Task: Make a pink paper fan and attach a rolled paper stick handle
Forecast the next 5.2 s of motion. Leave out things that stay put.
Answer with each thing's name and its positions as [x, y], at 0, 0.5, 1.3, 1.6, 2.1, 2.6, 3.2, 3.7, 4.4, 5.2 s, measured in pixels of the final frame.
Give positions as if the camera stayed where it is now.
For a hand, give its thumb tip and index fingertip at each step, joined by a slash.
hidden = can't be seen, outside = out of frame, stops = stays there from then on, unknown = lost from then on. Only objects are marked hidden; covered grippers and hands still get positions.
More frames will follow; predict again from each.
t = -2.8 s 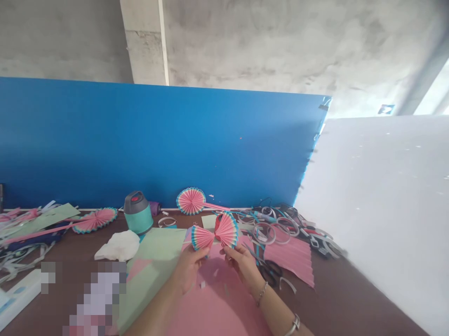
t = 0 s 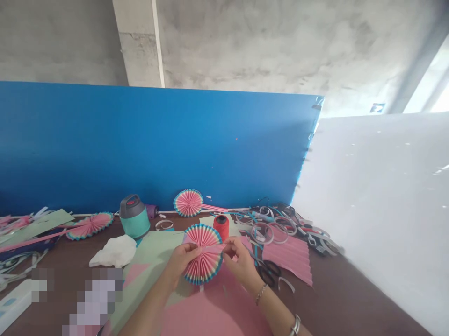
pink pleated paper fan with blue edge: [203, 252] [204, 256] [205, 256] [205, 258] [203, 264] stops
thin white tape roll: [262, 232] [262, 232] [262, 232] [262, 232] [262, 232] [241, 229] [230, 238] [224, 241] [226, 241] [232, 237]
thin blue paper strip: hidden hidden hidden hidden hidden hidden [166, 235] [161, 248] stops
left hand: [203, 248]/[201, 253] [205, 253]/[201, 256] [200, 255]/[196, 257] [200, 256]/[198, 263] [195, 251]/[192, 262] [205, 253]/[211, 248] [168, 239]/[166, 224] [210, 258]/[217, 240] [205, 252]/[207, 255] [203, 252]/[205, 255]
right hand: [225, 256]/[224, 247] [226, 254]/[220, 253] [226, 258]/[220, 257] [227, 255]/[219, 246] [264, 242]/[260, 243] [241, 243]/[239, 244] [236, 253]/[234, 257] [228, 260]/[225, 263] [231, 254]/[225, 258] [235, 250]/[228, 253]

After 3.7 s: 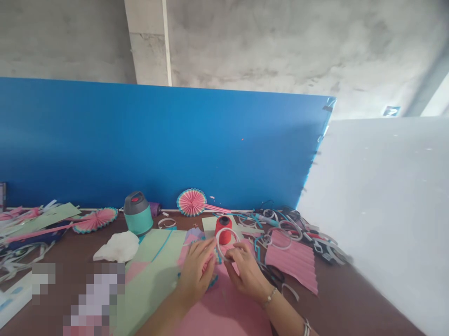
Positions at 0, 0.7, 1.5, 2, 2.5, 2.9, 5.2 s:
pink pleated paper fan with blue edge: [208, 272] [208, 272] [208, 272] [208, 272] [208, 272] [201, 266] hidden
thin white tape roll: [227, 243] [228, 242] [235, 239] [261, 236] [268, 247] stops
short piece of white tape: hidden hidden [216, 249] [196, 230] [221, 256] [230, 246] [235, 242]
left hand: [212, 259]/[219, 242] [206, 253]/[209, 256] [204, 252]/[207, 256] [187, 239]/[187, 240] [211, 255]/[212, 262] [199, 249]/[191, 238] unknown
right hand: [230, 262]/[226, 265] [233, 256]/[227, 260] [237, 252]/[230, 255] [258, 236]/[250, 239] [224, 258]/[221, 254] [235, 248]/[233, 253] [231, 244]/[236, 235]

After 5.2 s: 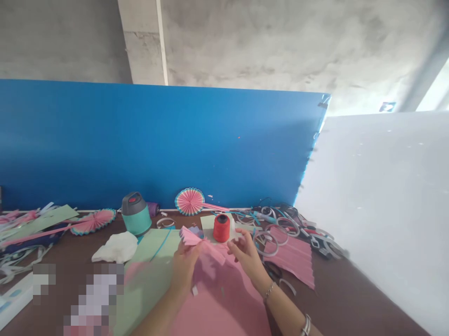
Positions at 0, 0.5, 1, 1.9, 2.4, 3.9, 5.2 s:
pink pleated paper fan with blue edge: hidden [206, 247] [209, 248] [209, 250] [207, 248] [197, 241] [203, 243]
short piece of white tape: [234, 239] [213, 256] [218, 256] [219, 261] [215, 256] [208, 250] [215, 244]
right hand: [229, 242]/[234, 233] [218, 258]/[220, 265] [220, 255]/[223, 264] [220, 259]/[222, 264] unknown

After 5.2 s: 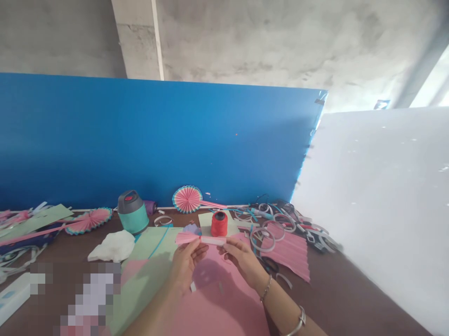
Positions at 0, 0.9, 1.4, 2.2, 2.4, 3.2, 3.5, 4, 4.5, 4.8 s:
pink pleated paper fan with blue edge: [201, 240] [202, 240] [214, 246] stops
left hand: [203, 239]/[201, 241] [202, 239]/[200, 240] [216, 250]/[219, 248] [213, 247]/[218, 245] [214, 248]/[219, 246] [215, 248]/[219, 247] stops
right hand: [223, 246]/[219, 245] [235, 236]/[235, 237] [219, 245]/[222, 253] [221, 249]/[220, 256] stops

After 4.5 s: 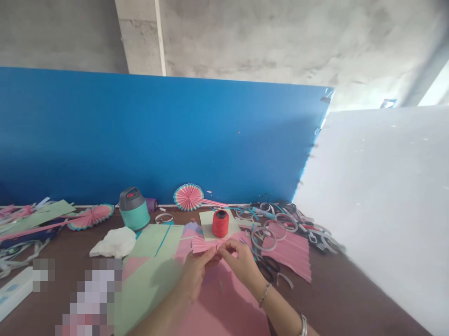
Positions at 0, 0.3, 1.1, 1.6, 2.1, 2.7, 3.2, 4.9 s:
pink pleated paper fan with blue edge: [215, 245] [215, 245] [214, 244] [215, 246] [215, 245] [206, 241] [212, 246] [218, 249]
left hand: [216, 248]/[221, 248] [216, 248]/[221, 248] [215, 247]/[220, 248] [217, 248]/[220, 246] [216, 247]/[220, 247] [206, 239]/[205, 242] [208, 245]/[206, 248] [215, 249]/[213, 252]
right hand: [222, 249]/[221, 256] [222, 248]/[221, 257] [222, 249]/[220, 256] [223, 252]/[221, 257] [223, 252]/[221, 256] [236, 239]/[235, 244] [231, 244]/[226, 236] [222, 255]/[217, 252]

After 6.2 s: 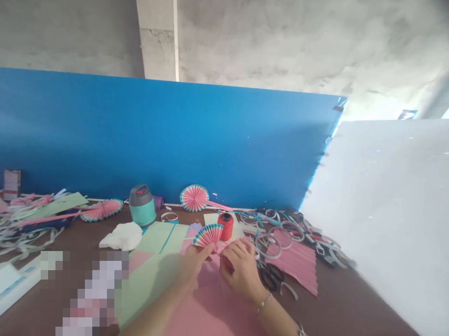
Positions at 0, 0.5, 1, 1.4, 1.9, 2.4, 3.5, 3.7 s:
pink pleated paper fan with blue edge: [213, 243] [215, 243] [212, 240] [219, 236] [222, 240] [221, 240] [216, 241] [216, 242]
left hand: [215, 243]/[216, 248] [216, 244]/[216, 257] [216, 247]/[215, 251] [216, 255]/[216, 241] [216, 252]/[221, 246] [216, 252]/[220, 247] [205, 243]/[208, 236] [206, 244]/[209, 237]
right hand: [226, 259]/[222, 262] [224, 257]/[220, 262] [226, 254]/[223, 260] [225, 253]/[222, 259] [224, 254]/[218, 255] [224, 253]/[219, 254] [237, 248]/[232, 244] [237, 249]/[229, 247]

